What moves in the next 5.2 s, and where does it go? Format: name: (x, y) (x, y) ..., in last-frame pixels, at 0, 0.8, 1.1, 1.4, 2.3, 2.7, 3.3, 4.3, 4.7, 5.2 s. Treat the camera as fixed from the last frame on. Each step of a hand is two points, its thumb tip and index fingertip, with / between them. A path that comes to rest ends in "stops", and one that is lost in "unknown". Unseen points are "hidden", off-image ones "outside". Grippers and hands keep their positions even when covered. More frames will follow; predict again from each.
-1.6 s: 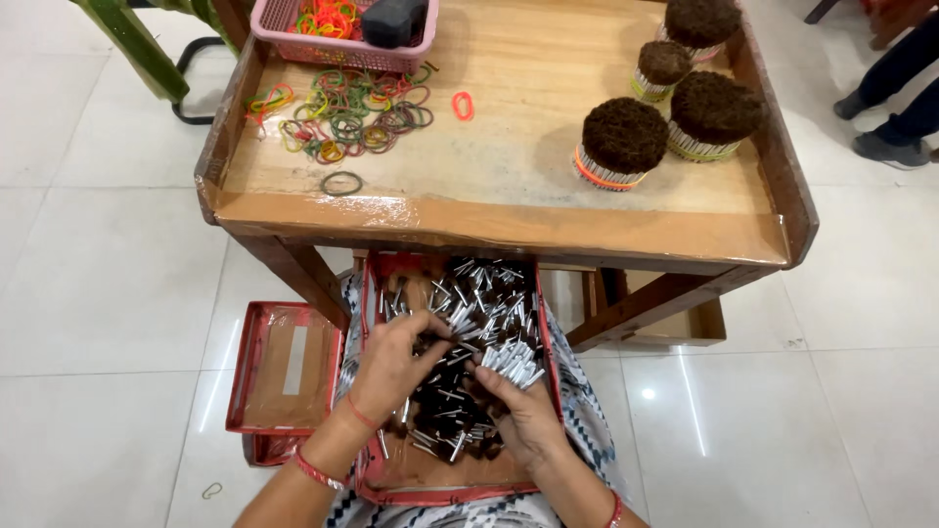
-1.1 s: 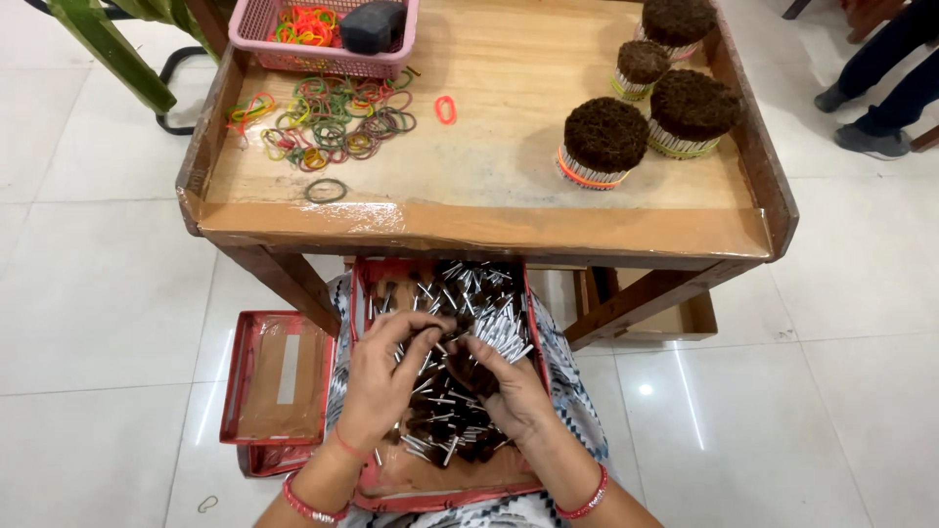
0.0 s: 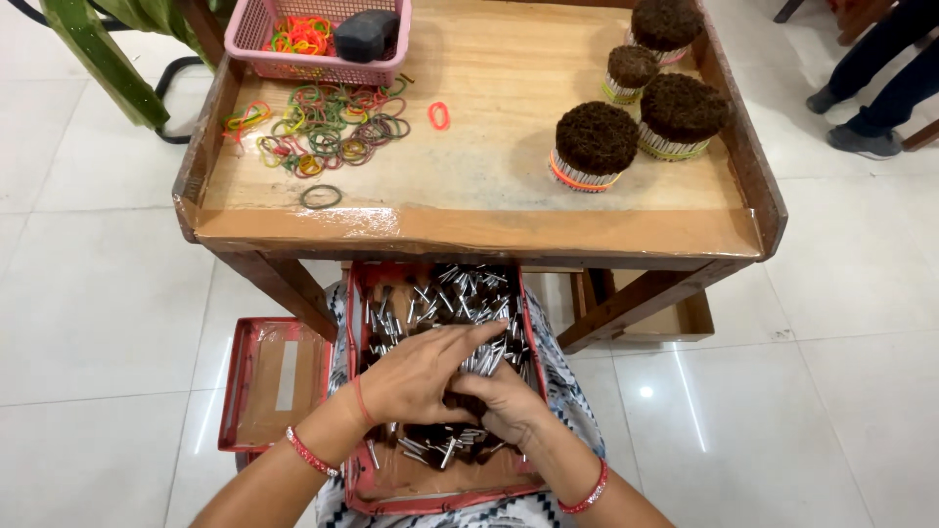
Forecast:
bundle of brown brush heads with silver ferrules: (478, 373) (478, 435) (506, 395) (509, 389) (503, 351) (469, 372) (483, 367) (543, 372) (497, 361) (496, 354)
left hand: (466, 418)/(500, 322) (473, 464)/(503, 409) (437, 330)/(422, 315) (463, 353)/(450, 335) (427, 362)/(425, 347) (464, 331)/(471, 319) (474, 420)/(498, 322) (471, 357)/(465, 345) (478, 367)/(473, 338) (485, 392)/(511, 310)
right hand: (454, 382)/(444, 354) (453, 420)/(450, 393) (482, 389)/(484, 382) (491, 378)/(492, 372) (487, 333)/(483, 327) (451, 383)/(447, 359) (463, 369)/(454, 353) (528, 360)/(527, 354) (487, 349)/(480, 340) (486, 342)/(481, 320)

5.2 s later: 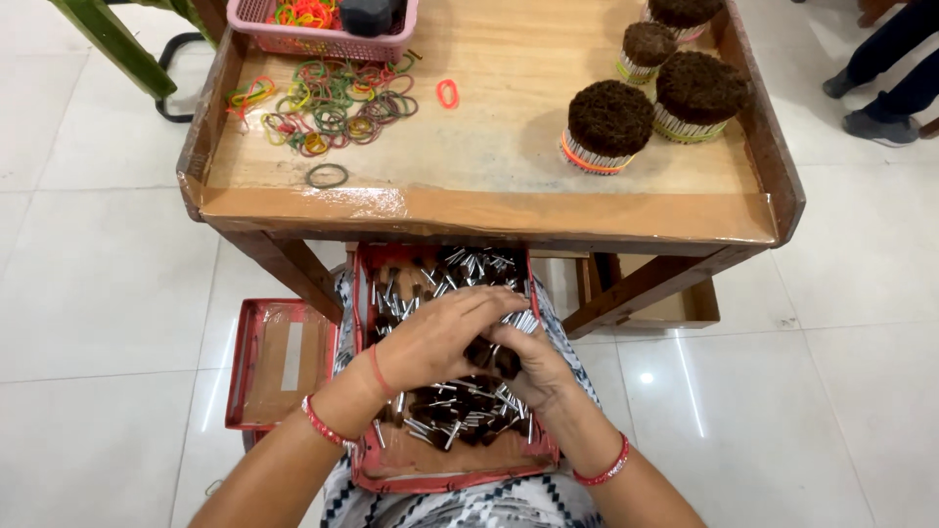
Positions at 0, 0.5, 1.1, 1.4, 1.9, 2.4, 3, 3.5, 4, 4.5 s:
bundle of brown brush heads with silver ferrules: (503, 340) (542, 317) (542, 347) (501, 349) (501, 344) (494, 342) (506, 338) (515, 326) (497, 328) (525, 304)
left hand: (492, 378)/(520, 297) (459, 369)/(453, 336) (457, 357)/(452, 343) (478, 353)/(471, 338) (462, 315)/(460, 302) (480, 309)/(472, 299) (462, 308)/(462, 297) (482, 333)/(473, 309) (490, 336)/(489, 287) (502, 350)/(481, 289)
right hand: (494, 328)/(488, 306) (529, 300)/(525, 297) (528, 334)/(522, 330) (484, 343)/(480, 322) (490, 335)/(484, 325) (474, 340)/(475, 315) (491, 332)/(477, 319) (499, 319)/(493, 309) (488, 337)/(481, 315) (520, 286)/(513, 272)

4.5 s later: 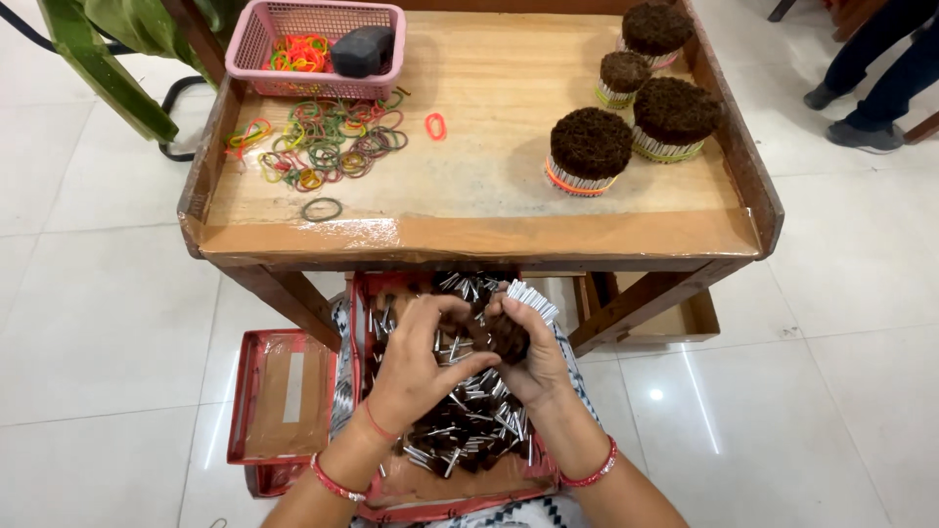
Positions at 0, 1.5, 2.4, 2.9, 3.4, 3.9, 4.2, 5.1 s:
bundle of brown brush heads with silver ferrules: (518, 318) (556, 339) (505, 341) (492, 348) (501, 329) (492, 331) (486, 342) (479, 348)
left hand: (496, 364)/(472, 306) (480, 404)/(476, 389) (440, 346)/(440, 333) (479, 351)/(490, 324) (477, 350)/(481, 329) (451, 335)/(451, 319) (488, 397)/(505, 281) (479, 395)/(509, 308)
right hand: (512, 301)/(505, 288) (541, 325)/(538, 324) (488, 341)/(483, 330) (460, 362)/(462, 335) (496, 324)/(480, 316) (471, 345)/(470, 319) (462, 348)/(460, 309) (457, 367)/(451, 331)

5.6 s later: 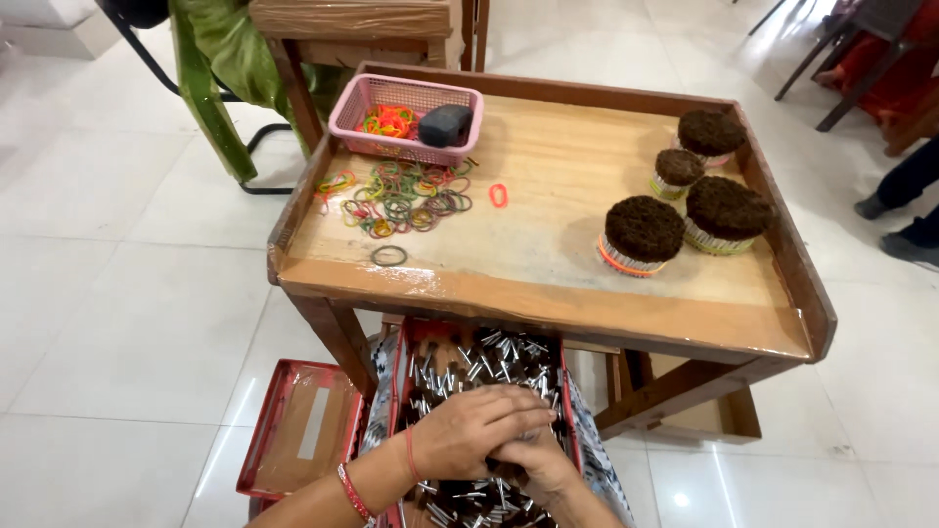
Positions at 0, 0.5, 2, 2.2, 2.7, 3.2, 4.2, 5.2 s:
bundle of brown brush heads with silver ferrules: (514, 447) (539, 345) (547, 345) (538, 350) (543, 330) (520, 246) (524, 222) (527, 247)
left hand: (502, 457)/(541, 420) (403, 262)/(399, 237) (520, 391)/(505, 334) (487, 362)/(493, 330) (546, 391)/(565, 303) (512, 273)/(504, 219) (543, 251)/(534, 213) (539, 260)/(543, 216)
right hand: (493, 446)/(489, 413) (511, 358)/(517, 328) (514, 361)/(581, 277) (506, 380)/(516, 324) (518, 364)/(536, 266) (542, 280)/(527, 204) (579, 262)/(577, 243) (563, 265)/(562, 246)

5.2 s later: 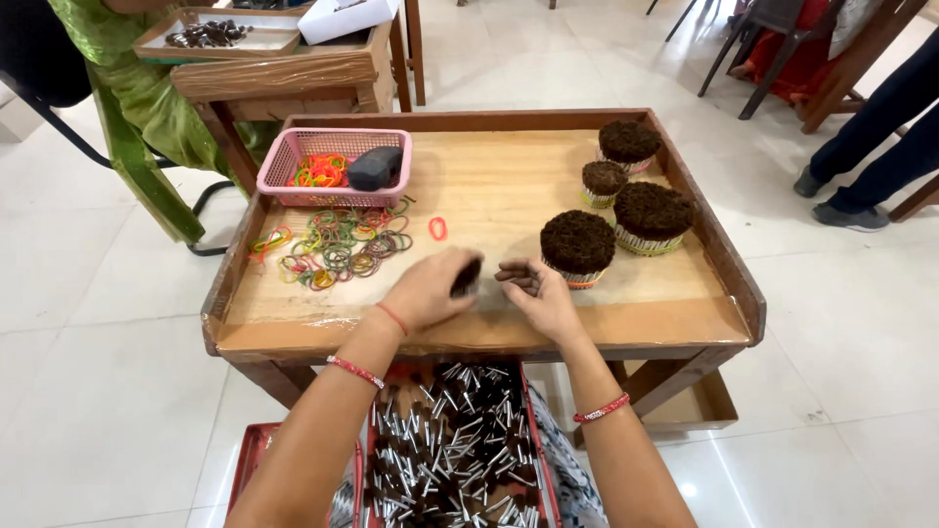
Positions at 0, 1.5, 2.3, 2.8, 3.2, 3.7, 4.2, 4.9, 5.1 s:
bundle of brown brush heads with silver ferrules: (464, 276) (463, 282) (494, 260) stops
bunch of brown brush heads with silver ferrules: hidden hidden hidden hidden hidden (456, 426) (462, 448) (449, 443) (458, 442)
left hand: (478, 286)/(475, 243) (487, 308)/(484, 257) (464, 369)/(463, 359) (434, 377)/(413, 368) (444, 389)/(434, 378) (460, 441)/(450, 413) (441, 433)/(444, 414) (449, 416)/(450, 399) (435, 409)/(431, 394)
right hand: (507, 286)/(504, 267) (513, 282)/(511, 267) (530, 431)/(545, 390) (526, 467)/(515, 415) (503, 444)/(507, 403) (467, 401)/(451, 398) (469, 418)/(455, 422) (441, 439)/(430, 434) (453, 426)/(439, 424)

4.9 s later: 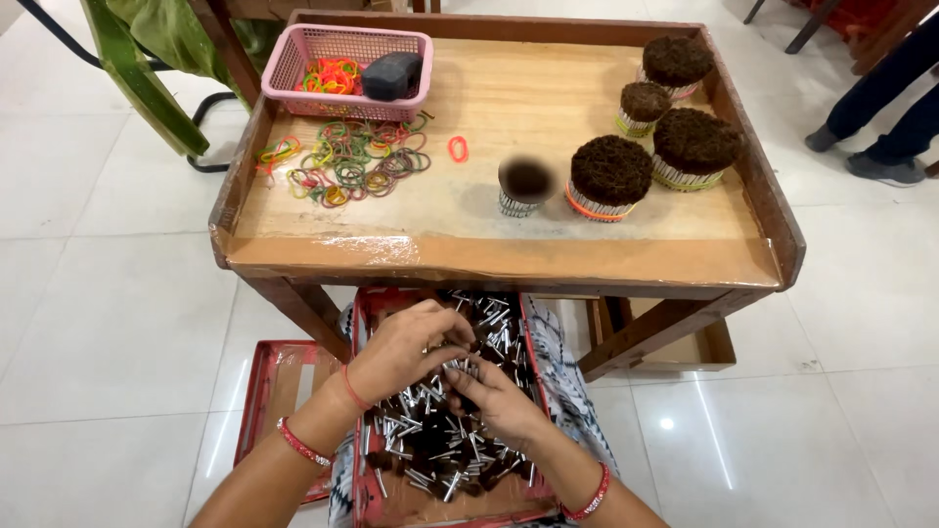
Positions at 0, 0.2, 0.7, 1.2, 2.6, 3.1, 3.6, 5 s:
bunch of brown brush heads with silver ferrules: (461, 377) (469, 376) (478, 391) (490, 388) (474, 384) (486, 395) (501, 386) (485, 388)
left hand: (463, 351)/(466, 334) (450, 343)/(448, 328) (444, 312)/(430, 302) (460, 317)/(442, 305) (452, 356)/(460, 329) (458, 319)/(456, 303) (478, 335)/(471, 324) (457, 321)/(454, 305)
right hand: (452, 372)/(440, 366) (465, 361)/(450, 358) (468, 387)/(460, 391) (486, 373)/(471, 374) (463, 382)/(456, 374) (472, 388)/(471, 394) (495, 376)/(487, 377) (476, 382)/(470, 375)

